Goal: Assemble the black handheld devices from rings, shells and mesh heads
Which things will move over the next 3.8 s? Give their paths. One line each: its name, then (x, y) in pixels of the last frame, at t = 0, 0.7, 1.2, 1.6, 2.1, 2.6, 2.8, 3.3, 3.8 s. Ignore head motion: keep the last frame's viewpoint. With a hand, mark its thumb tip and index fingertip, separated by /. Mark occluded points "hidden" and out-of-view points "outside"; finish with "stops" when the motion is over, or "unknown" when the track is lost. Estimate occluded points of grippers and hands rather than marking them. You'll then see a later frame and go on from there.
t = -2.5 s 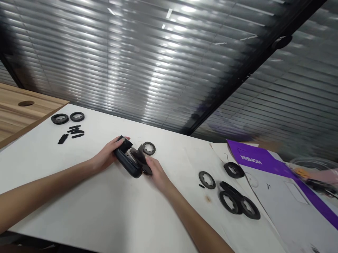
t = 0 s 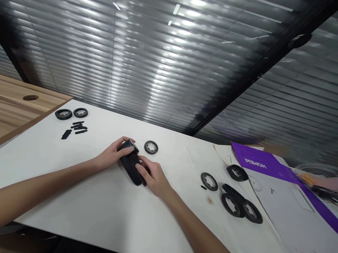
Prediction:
black handheld device body with mesh head: (130, 163) (132, 158) (134, 155) (133, 154) (133, 154) (132, 156) (132, 155) (125, 136) (129, 137)
dark translucent shell cover: (139, 169) (140, 163) (143, 160) (141, 160) (141, 160) (140, 162) (140, 161) hidden hidden
left hand: (133, 146)/(135, 144) (131, 138)/(134, 141) (132, 147)/(129, 138) (132, 149)/(128, 136) (131, 151)/(129, 135) (130, 152)/(129, 137) (130, 151)/(129, 137) (118, 128)/(120, 131) (120, 127)/(123, 132)
right hand: (136, 163)/(131, 163) (143, 158)/(134, 152) (132, 168)/(139, 150) (133, 165)/(139, 154) (133, 166)/(139, 153) (132, 170)/(136, 155) (132, 170)/(136, 153) (148, 151)/(153, 142) (145, 155)/(143, 147)

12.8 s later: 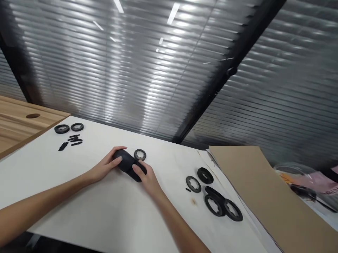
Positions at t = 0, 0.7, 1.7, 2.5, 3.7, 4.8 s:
dark translucent shell cover: (139, 171) (143, 173) (144, 173) (140, 174) (142, 173) (143, 164)
left hand: (121, 155)/(126, 149) (124, 153)/(127, 152) (123, 154)/(126, 155) (126, 158)/(127, 156) (124, 155)/(126, 156) (125, 155)/(122, 154)
right hand: (131, 163)/(133, 170) (138, 165)/(134, 170) (141, 160)/(135, 165) (137, 160)/(136, 170) (140, 158)/(139, 175) (140, 161)/(139, 159)

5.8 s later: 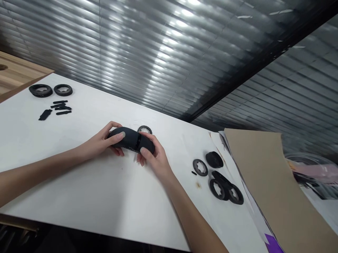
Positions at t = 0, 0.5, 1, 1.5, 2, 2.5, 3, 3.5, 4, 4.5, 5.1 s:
black handheld device body with mesh head: (128, 139) (129, 139) (129, 141) (129, 146) (129, 148) (130, 148) (131, 162) (131, 162) (131, 162) (130, 162) (137, 159)
dark translucent shell cover: (146, 145) (147, 145) (145, 147) (147, 151) (141, 157) (144, 159) hidden hidden hidden hidden hidden
left hand: (125, 131)/(121, 130) (125, 130)/(122, 131) (125, 133)/(123, 131) (128, 153)/(131, 139) (129, 151)/(129, 144) (128, 150)/(126, 146) (130, 148)/(132, 145) (132, 148)/(133, 146) (131, 147)/(133, 147) (132, 148)/(132, 145) (129, 142)/(135, 139)
right hand: (140, 144)/(138, 135) (138, 147)/(140, 131) (133, 151)/(137, 135) (137, 153)/(137, 137) (143, 149)/(133, 146) (144, 144)/(133, 147) (131, 155)/(125, 148) (132, 165)/(124, 146) (132, 163)/(124, 146) (131, 162)/(125, 146) (138, 146)/(131, 140)

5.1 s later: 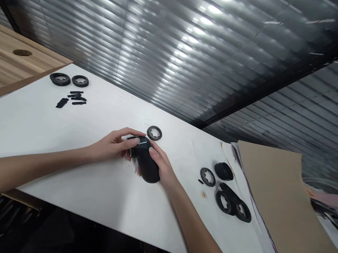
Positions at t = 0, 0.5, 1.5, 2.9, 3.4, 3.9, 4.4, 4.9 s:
black handheld device body with mesh head: (145, 159) (150, 153) (137, 149) (129, 128) (131, 132) (134, 132) stops
dark translucent shell cover: hidden (148, 165) (147, 160) (154, 155) (169, 169) (166, 146) (167, 141) (156, 143)
left hand: (140, 141)/(145, 138) (140, 139)/(146, 131) (139, 158)/(140, 135) (124, 112)/(122, 115) (130, 118)/(126, 119) (128, 116)/(128, 119) stops
right hand: (148, 146)/(140, 139) (158, 142)/(147, 130) (140, 157)/(138, 139) (163, 147)/(154, 143) (171, 153)/(163, 155) (173, 143)/(164, 138) (160, 149)/(166, 137) (147, 149)/(155, 134)

